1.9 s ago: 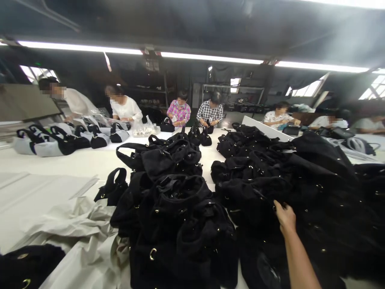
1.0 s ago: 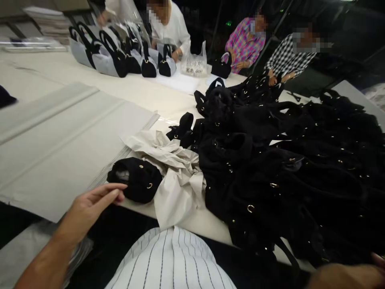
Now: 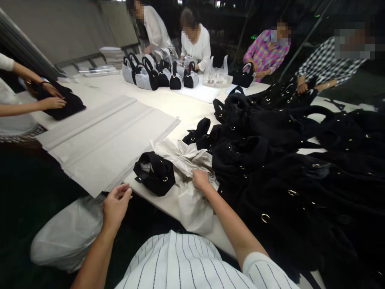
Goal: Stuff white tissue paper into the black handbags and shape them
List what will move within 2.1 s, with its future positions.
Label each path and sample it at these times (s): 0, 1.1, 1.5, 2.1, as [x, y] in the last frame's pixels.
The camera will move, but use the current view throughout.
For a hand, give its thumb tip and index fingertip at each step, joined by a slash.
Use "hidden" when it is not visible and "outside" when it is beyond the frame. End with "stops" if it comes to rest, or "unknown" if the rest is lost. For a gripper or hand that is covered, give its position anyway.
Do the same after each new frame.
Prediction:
small black handbag with gold rings: [155, 173] [153, 169] [150, 173] [145, 166]
crumpled white tissue paper: [189, 177] [188, 164] stops
left hand: [132, 188]/[128, 185] [141, 168]/[143, 169] [139, 172]/[140, 173] [128, 161]/[127, 158]
right hand: [195, 177]/[191, 172] [150, 182]/[149, 184] [144, 181]/[143, 182] [167, 180]/[167, 176]

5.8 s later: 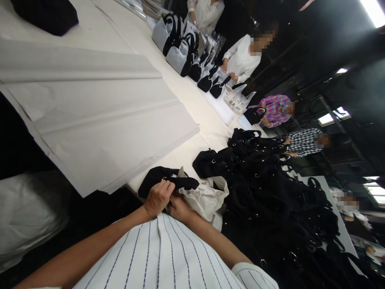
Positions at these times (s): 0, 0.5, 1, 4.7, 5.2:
small black handbag with gold rings: [162, 181] [161, 181] [162, 183] [190, 185] [194, 188]
crumpled white tissue paper: [205, 197] [202, 197] [201, 198] [198, 147] [206, 161]
left hand: [169, 186]/[170, 192] [163, 192]/[164, 192] [157, 190]/[155, 187] [188, 150]/[186, 141] [195, 167]/[198, 161]
right hand: [168, 203]/[163, 202] [172, 185]/[170, 194] [167, 187]/[164, 189] [193, 213]/[189, 208] [198, 198]/[195, 194]

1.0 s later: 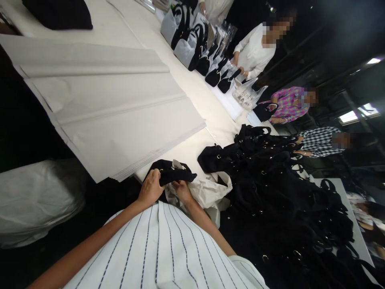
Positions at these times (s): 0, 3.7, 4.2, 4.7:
small black handbag with gold rings: [167, 173] [194, 178] [198, 181] [204, 183]
crumpled white tissue paper: [205, 191] [202, 140] [210, 155] [221, 159]
left hand: [163, 180]/[161, 178] [193, 142]/[191, 134] [200, 161]/[203, 154] [214, 170]/[218, 164]
right hand: [172, 179]/[170, 180] [196, 204]/[193, 199] [202, 190]/[199, 186] [219, 167]/[221, 158]

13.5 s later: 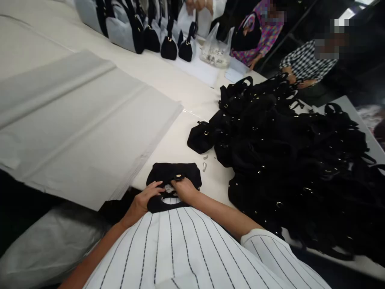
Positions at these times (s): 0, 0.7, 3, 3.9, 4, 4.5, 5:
small black handbag with gold rings: [173, 183] [174, 178] [189, 172] [188, 174] [191, 174] [184, 167] [182, 167]
crumpled white tissue paper: [169, 189] [175, 174] [189, 178] [185, 171] [188, 173] [180, 166] [178, 165]
left hand: [159, 197]/[163, 192] [151, 184]/[157, 180] [184, 168]/[184, 164] [195, 152]/[194, 152] [197, 154]/[195, 153] [185, 147]/[184, 145] [178, 161]/[172, 160]
right hand: [174, 186]/[170, 184] [200, 173]/[195, 171] [200, 166]/[205, 159] [219, 167]/[213, 164] [212, 165]/[208, 162] [201, 155]/[195, 151] [186, 173]/[191, 175]

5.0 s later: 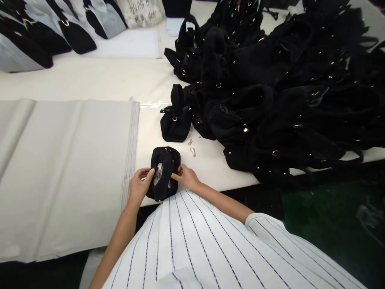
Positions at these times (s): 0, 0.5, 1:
left hand: [154, 170]/[151, 171] [163, 172]/[160, 171] [162, 177]/[162, 174]
right hand: [171, 176]/[178, 173] [170, 174]/[173, 172] [166, 179]/[170, 174]

